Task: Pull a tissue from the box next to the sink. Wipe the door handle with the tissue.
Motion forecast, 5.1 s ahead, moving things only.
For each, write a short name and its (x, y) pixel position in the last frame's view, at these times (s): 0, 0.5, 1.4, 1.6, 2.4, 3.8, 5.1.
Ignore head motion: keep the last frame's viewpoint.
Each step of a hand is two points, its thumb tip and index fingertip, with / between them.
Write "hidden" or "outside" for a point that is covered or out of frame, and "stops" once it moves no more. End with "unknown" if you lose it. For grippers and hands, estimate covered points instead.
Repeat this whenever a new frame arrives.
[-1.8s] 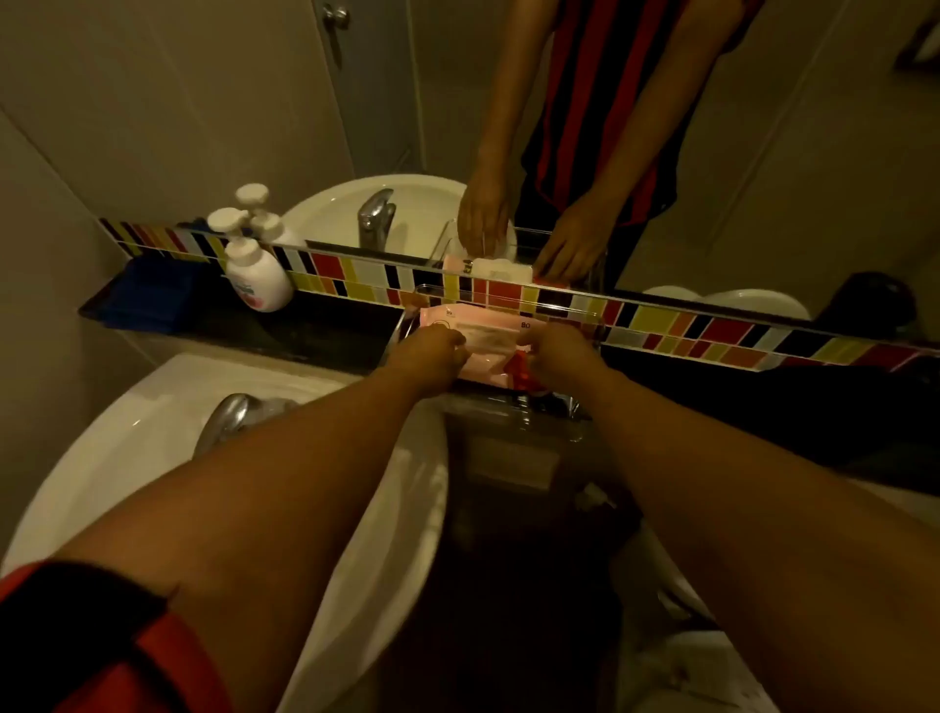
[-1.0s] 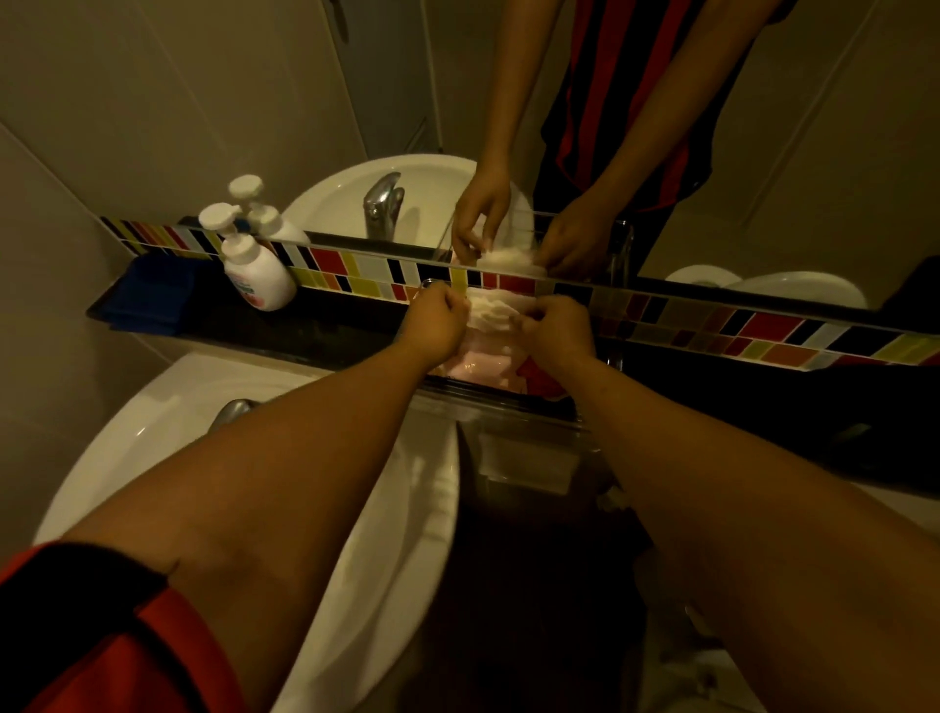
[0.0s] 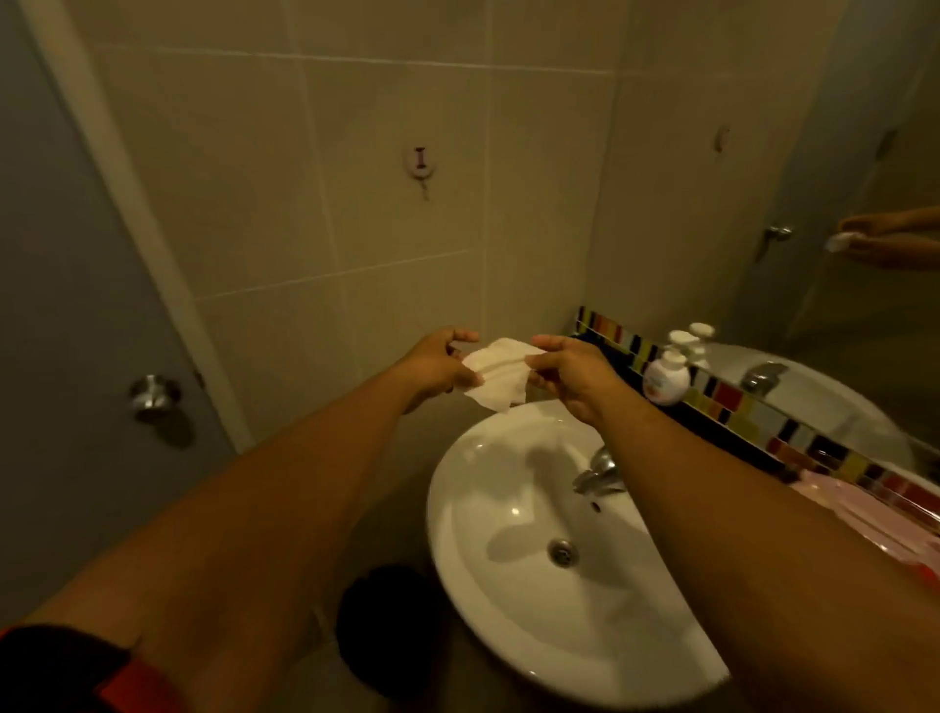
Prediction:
white tissue: (501, 372) (304, 393) (175, 391) (153, 393) (137, 410) (139, 393) (164, 390)
left hand: (479, 385)/(480, 345) (264, 385)/(277, 394) (138, 380)/(139, 386) (115, 383)/(111, 395) (106, 400)/(96, 400) (80, 325)/(104, 285) (77, 326)/(104, 286)
right hand: (530, 364)/(528, 345) (323, 369)/(315, 348) (206, 362)/(215, 369) (191, 363)/(198, 370) (149, 391)/(164, 379) (131, 399)/(145, 391) (160, 383)/(158, 386)

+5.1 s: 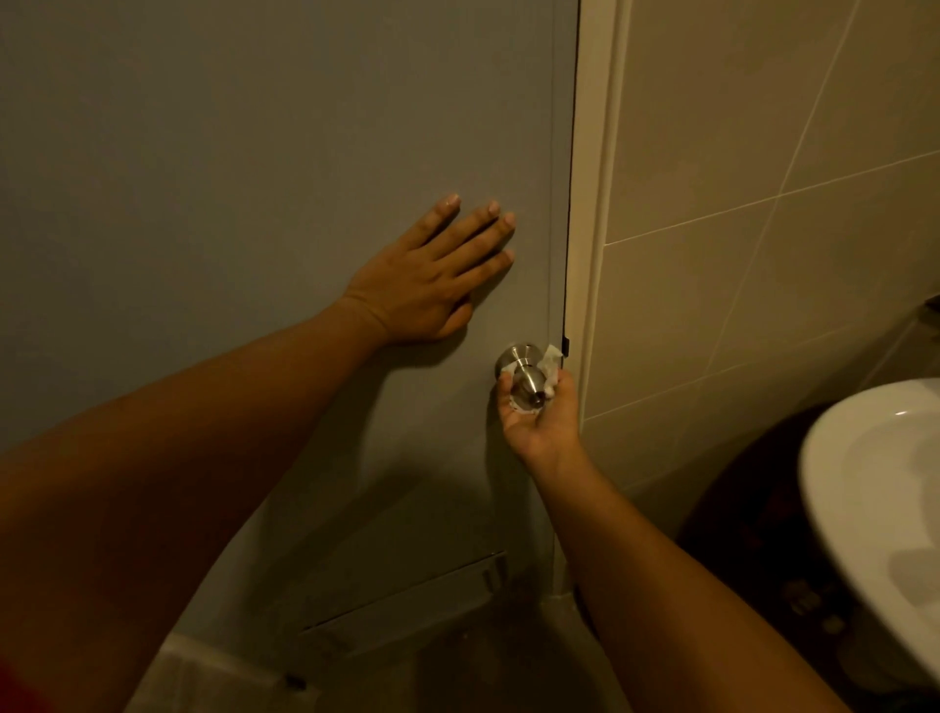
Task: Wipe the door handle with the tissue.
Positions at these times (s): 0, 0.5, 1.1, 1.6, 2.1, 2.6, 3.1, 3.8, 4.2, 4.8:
white tissue: (540, 370) (508, 386) (510, 379) (526, 382) (537, 385) (529, 383) (529, 379) (534, 378) (527, 380) (520, 384)
left hand: (476, 291)/(509, 233) (474, 294)/(506, 233) (475, 295)/(509, 234) (488, 302)/(516, 243) (535, 402)/(529, 370) (534, 411)/(522, 395) (535, 410)/(515, 385) (529, 402)/(515, 372) (527, 401)/(512, 371) (531, 404)/(519, 387)
right hand: (541, 362)/(525, 363) (507, 378)/(518, 360) (509, 390)/(517, 363) (549, 389)/(554, 362) (546, 403)/(547, 369) (548, 397)/(537, 365) (547, 396)/(542, 365) (548, 402)/(543, 388) (543, 391)/(536, 362) (537, 394)/(528, 366)

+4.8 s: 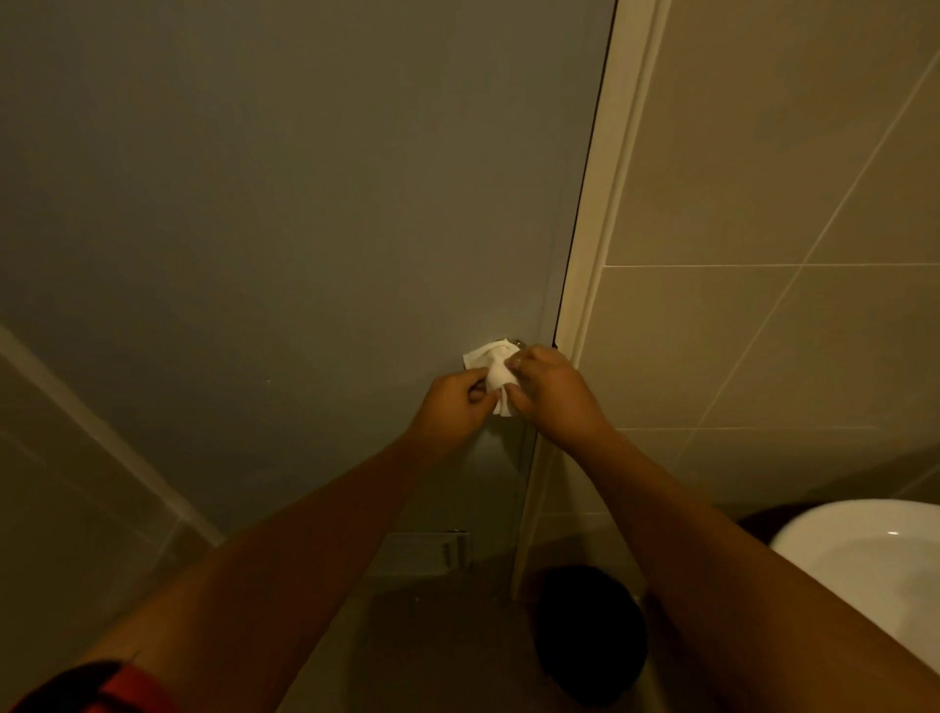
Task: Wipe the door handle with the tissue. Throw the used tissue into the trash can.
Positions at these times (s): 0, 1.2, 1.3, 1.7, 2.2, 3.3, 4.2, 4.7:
white tissue: (496, 372) (492, 417) (494, 429) (527, 462) (622, 540) (588, 619) (586, 641) (586, 641)
left hand: (498, 392)/(496, 375) (494, 424)/(493, 422) (497, 441)/(495, 436) (526, 481)/(520, 489) (632, 566)/(622, 572) (580, 597)/(590, 597) (607, 546)/(599, 543) (798, 543)/(776, 501)
right hand: (508, 385)/(511, 360) (530, 427)/(523, 429) (536, 441)/(528, 441) (568, 480)/(569, 480) (681, 584)/(708, 618) (628, 608)/(637, 608) (658, 567)/(657, 564) outside

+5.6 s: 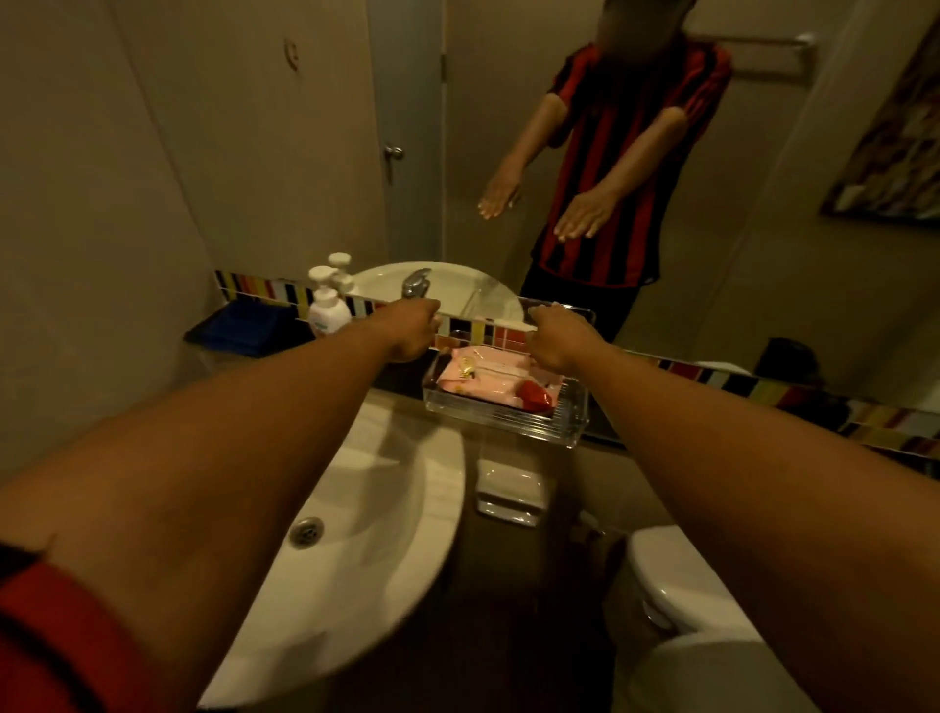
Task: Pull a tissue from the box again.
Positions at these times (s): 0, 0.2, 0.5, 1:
left hand: (442, 318)/(439, 310) (471, 326)/(473, 323) (474, 357)/(481, 350) (476, 384)/(483, 378)
right hand: (527, 339)/(527, 323) (538, 353)/(536, 341) (518, 377)/(519, 367) (507, 397)/(511, 394)

